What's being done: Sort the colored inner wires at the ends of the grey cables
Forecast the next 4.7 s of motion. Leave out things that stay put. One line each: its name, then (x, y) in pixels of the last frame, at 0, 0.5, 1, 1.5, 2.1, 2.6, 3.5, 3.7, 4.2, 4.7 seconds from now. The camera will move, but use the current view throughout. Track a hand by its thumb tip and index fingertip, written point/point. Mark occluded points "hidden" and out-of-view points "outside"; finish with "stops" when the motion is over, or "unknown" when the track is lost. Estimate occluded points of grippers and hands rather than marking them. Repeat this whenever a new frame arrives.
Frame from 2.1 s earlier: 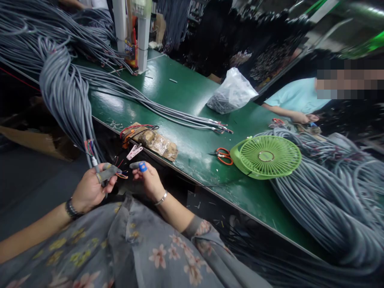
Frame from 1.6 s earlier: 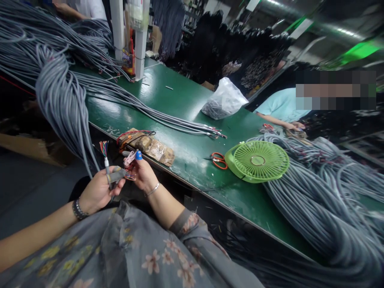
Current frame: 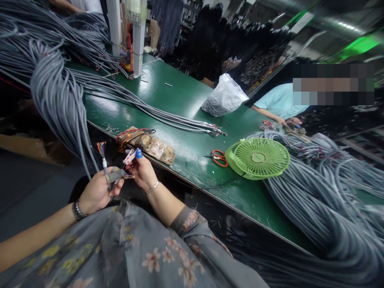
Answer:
grey cable with colored inner wires: (107, 172) (100, 175) (106, 171) (103, 174) (101, 172) (99, 175) (104, 175) (101, 178) (116, 185) (108, 178)
left hand: (128, 174)/(118, 178) (125, 178)/(114, 181) (128, 173)/(119, 175) (128, 176)/(116, 180) (122, 172)/(114, 175) (120, 174)/(112, 177) (127, 172)/(119, 175) (128, 178)/(117, 180) (132, 196)/(122, 193) (132, 179)/(120, 179)
right hand: (134, 140)/(128, 153) (129, 144)/(127, 156) (129, 141)/(127, 155) (134, 141)/(128, 155) (129, 142)/(125, 154) (131, 143)/(126, 156) (132, 143)/(126, 155) (132, 148)/(124, 164) (111, 181)/(124, 179) (122, 177)/(129, 176)

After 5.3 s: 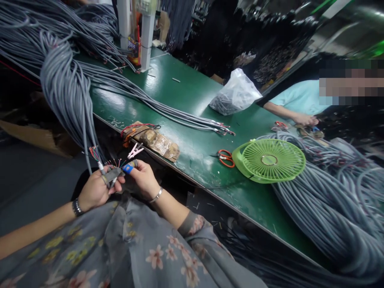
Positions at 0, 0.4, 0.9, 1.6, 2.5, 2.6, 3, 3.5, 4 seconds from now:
grey cable with colored inner wires: (104, 174) (105, 175) (107, 173) (109, 174) (113, 163) (113, 163) (106, 169) (111, 165) (108, 172)
left hand: (127, 171)/(117, 173) (126, 173)/(117, 173) (127, 174)/(118, 173) (129, 179)/(121, 180) (129, 170)/(124, 170) (129, 169)/(124, 170) (128, 171)/(118, 173) (130, 165)/(121, 167) (130, 175)/(119, 177)
right hand: (115, 165)/(127, 169) (113, 167)/(125, 167) (124, 162)/(133, 166) (123, 157)/(133, 164) (135, 133)/(129, 148) (137, 133)/(130, 149) (133, 137)/(132, 152) (133, 137)/(132, 151) (119, 167)/(129, 169)

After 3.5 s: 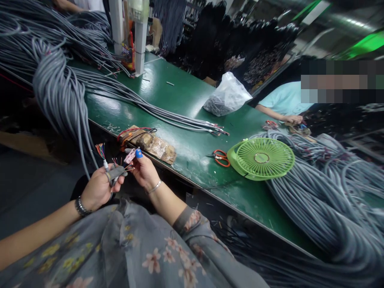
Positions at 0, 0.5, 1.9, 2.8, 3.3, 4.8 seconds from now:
grey cable with colored inner wires: (108, 170) (105, 178) (106, 172) (102, 176) (107, 182) (104, 177)
left hand: (128, 170)/(119, 173) (128, 180)/(117, 183) (128, 174)/(120, 177) (123, 178)/(115, 179) (129, 185)/(119, 187) (129, 178)/(117, 181)
right hand: (130, 142)/(129, 156) (117, 172)/(127, 174) (132, 144)/(128, 160) (126, 158)/(127, 171) (114, 174)/(128, 177) (120, 170)/(125, 170)

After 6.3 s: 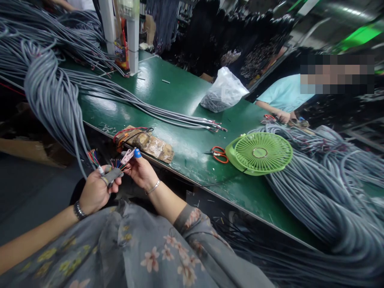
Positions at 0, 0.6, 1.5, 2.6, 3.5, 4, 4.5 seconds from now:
grey cable with colored inner wires: (104, 174) (101, 173) (104, 173) (102, 171) (106, 181) (98, 178) (104, 171)
left hand: (123, 173)/(115, 175) (119, 171)/(113, 173) (123, 170)/(114, 173) (120, 168)/(113, 170) (127, 182)/(117, 187) (118, 177)/(111, 178) (124, 171)/(115, 172)
right hand: (131, 141)/(125, 155) (126, 145)/(124, 155) (126, 140)/(122, 151) (131, 141)/(124, 152) (114, 175)/(123, 175) (121, 161)/(126, 170) (129, 140)/(124, 155)

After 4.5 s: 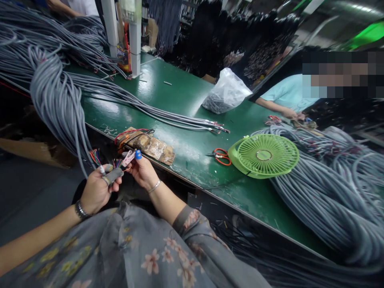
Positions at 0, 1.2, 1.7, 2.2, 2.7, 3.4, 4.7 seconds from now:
grey cable with colored inner wires: (105, 173) (95, 174) (103, 172) (102, 179) (112, 188) (121, 185) (115, 183)
left hand: (124, 173)/(115, 174) (115, 172)/(105, 173) (123, 168)/(113, 173) (122, 176)/(118, 181) (122, 195)/(124, 190) (134, 189)/(123, 194) (132, 183)/(123, 187)
right hand: (130, 142)/(125, 157) (126, 146)/(124, 159) (130, 144)/(126, 157) (132, 153)/(128, 167) (111, 185)/(125, 184) (119, 183)/(127, 183) (118, 175)/(130, 179)

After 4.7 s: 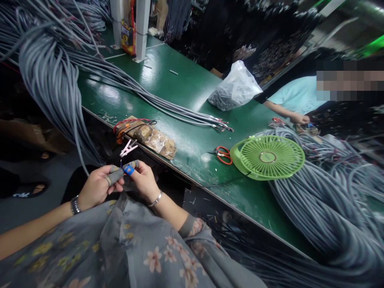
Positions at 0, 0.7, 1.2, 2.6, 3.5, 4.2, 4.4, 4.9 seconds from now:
grey cable with colored inner wires: (112, 174) (112, 174) (113, 175) (111, 168) (111, 166) (112, 165) (113, 166) (109, 169)
left hand: (129, 174)/(119, 178) (131, 175)/(120, 180) (129, 179)/(120, 182) (119, 171)/(112, 173) (119, 168)/(116, 168) (121, 168)/(114, 169) (123, 168)/(116, 169) (120, 172)/(111, 174)
right hand: (115, 166)/(127, 170) (115, 166)/(127, 170) (117, 166)/(127, 171) (131, 140)/(128, 156) (135, 131)/(127, 149) (132, 134)/(125, 151) (131, 131)/(123, 144) (128, 136)/(125, 151)

